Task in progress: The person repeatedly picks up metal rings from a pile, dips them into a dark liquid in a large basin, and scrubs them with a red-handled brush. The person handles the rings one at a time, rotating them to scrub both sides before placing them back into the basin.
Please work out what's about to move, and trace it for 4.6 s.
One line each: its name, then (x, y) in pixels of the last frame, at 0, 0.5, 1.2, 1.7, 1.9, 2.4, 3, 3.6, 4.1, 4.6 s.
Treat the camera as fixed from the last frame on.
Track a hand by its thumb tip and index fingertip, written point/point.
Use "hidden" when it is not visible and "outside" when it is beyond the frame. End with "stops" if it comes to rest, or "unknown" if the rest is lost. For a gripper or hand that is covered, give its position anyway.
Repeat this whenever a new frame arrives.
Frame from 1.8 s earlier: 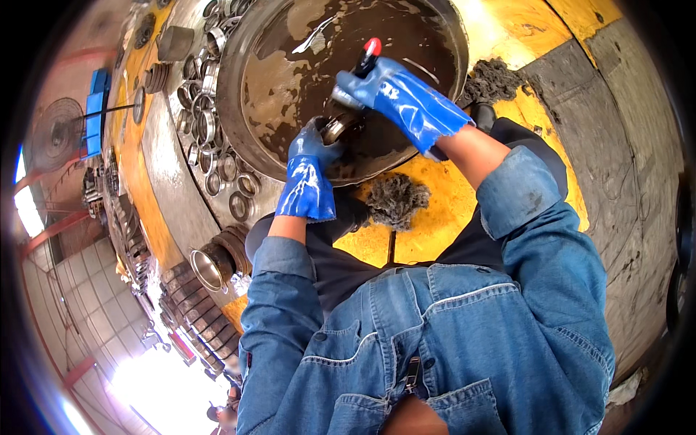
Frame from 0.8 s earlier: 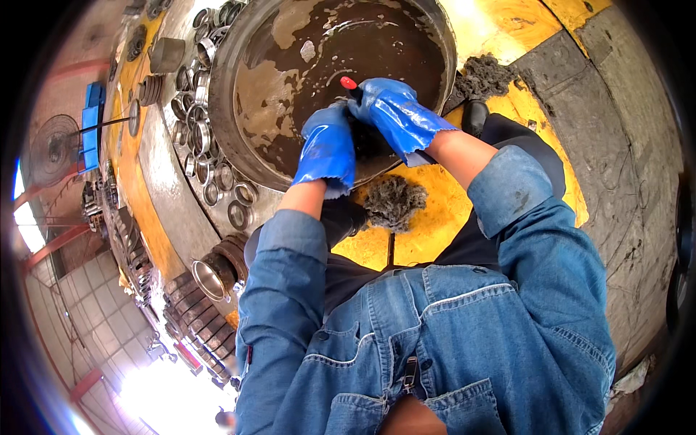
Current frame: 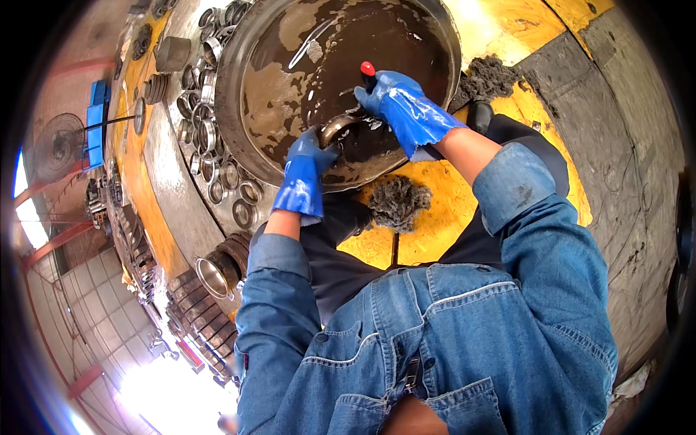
scrub brush with red-tipped black handle: (372, 94) (338, 113) (347, 148) (353, 110) (348, 118) (358, 103) (353, 130) (361, 114) (355, 137) (383, 93)
steel bearing ring: (338, 130) (320, 141) (329, 141) (330, 128) (325, 131) (330, 125) (326, 134) (329, 134) (326, 136) (347, 131)
left hand: (338, 147)/(327, 130) (337, 149)/(335, 136) (326, 129)/(331, 134) (322, 130)/(311, 135) (316, 128)/(303, 131) (334, 125)/(317, 125) (330, 130)/(314, 128) (332, 128)/(317, 126) (329, 128)/(317, 131) (346, 140)/(339, 128)
right hand: (355, 91)/(369, 91) (325, 110)/(340, 112) (338, 163)/(341, 155) (337, 127)/(351, 134) (337, 125)/(346, 114) (345, 115)/(362, 114) (347, 129)/(351, 117) (339, 127)/(346, 140) (352, 131)/(351, 118) (368, 104)/(386, 98)

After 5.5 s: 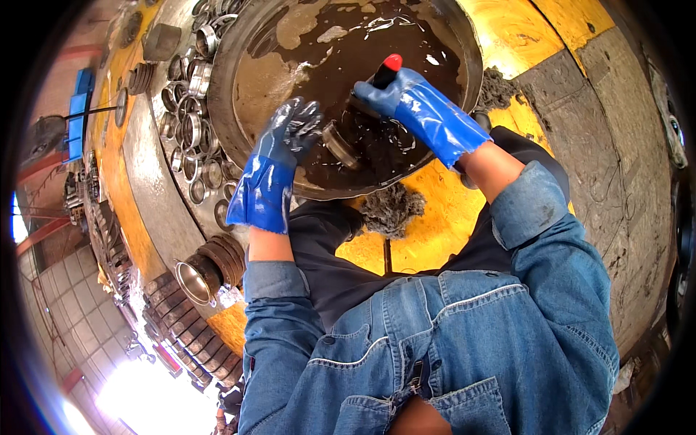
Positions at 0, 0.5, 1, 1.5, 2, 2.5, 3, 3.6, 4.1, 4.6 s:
scrub brush with red-tipped black handle: (374, 85) (363, 79) (376, 100) (342, 111) (344, 108) (360, 99) (360, 169) (356, 130) (364, 148) (374, 122)
steel bearing ring: (340, 147) (340, 147) (340, 147) (319, 141) (322, 141) (325, 150) (333, 149) (335, 138) stops
left hand: (290, 104)/(305, 102) (283, 95)/(320, 92) (339, 130)/(311, 132) (331, 153)/(330, 139) (337, 153)/(333, 139) (332, 135)/(332, 132) (315, 131)/(327, 136) (337, 141)/(323, 139) (334, 138)/(322, 133) (334, 133)/(321, 123)
right hand: (358, 89)/(372, 95) (338, 81)/(346, 84) (365, 99)/(380, 99) (331, 117)/(336, 121) (325, 114)/(336, 117) (344, 99)/(358, 103) (354, 174)/(355, 166) (341, 147)/(352, 149) (350, 134)/(360, 122) (348, 131)/(353, 140)

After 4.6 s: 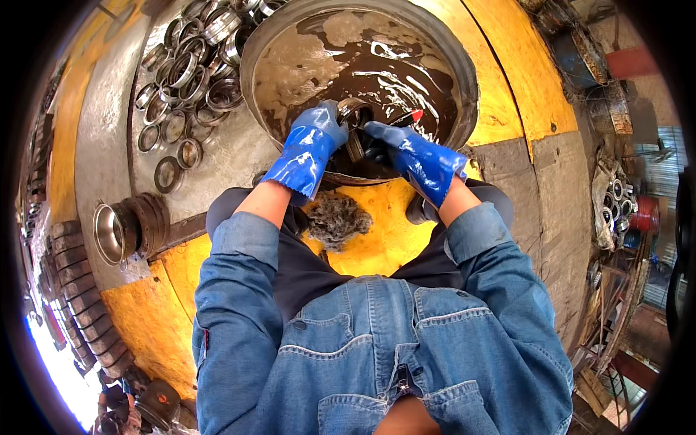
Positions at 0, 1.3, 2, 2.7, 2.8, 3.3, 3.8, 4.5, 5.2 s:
scrub brush with red-tipped black handle: (391, 128) (389, 126) (399, 133) (400, 125) (395, 124) (377, 139) (371, 145) (367, 141) (387, 128)
steel bearing ring: (355, 122) (358, 123) (363, 121) (366, 104) (360, 106) (357, 132) (346, 124) stops
left hand: (348, 124)/(336, 112) (350, 126)/(339, 115) (355, 127)/(345, 111) (360, 112)/(349, 107) (350, 115)/(335, 102) (350, 135)/(346, 124) (338, 119)/(328, 109) (343, 124)/(331, 110) (341, 126)/(330, 114)
right hand: (370, 126)/(364, 137) (367, 120)/(363, 130) (381, 126)/(374, 133) (379, 114)/(378, 129) (377, 116)/(384, 129) (372, 143)/(382, 132) (361, 132)/(360, 118) (361, 135)/(363, 127) (366, 124)/(363, 131)

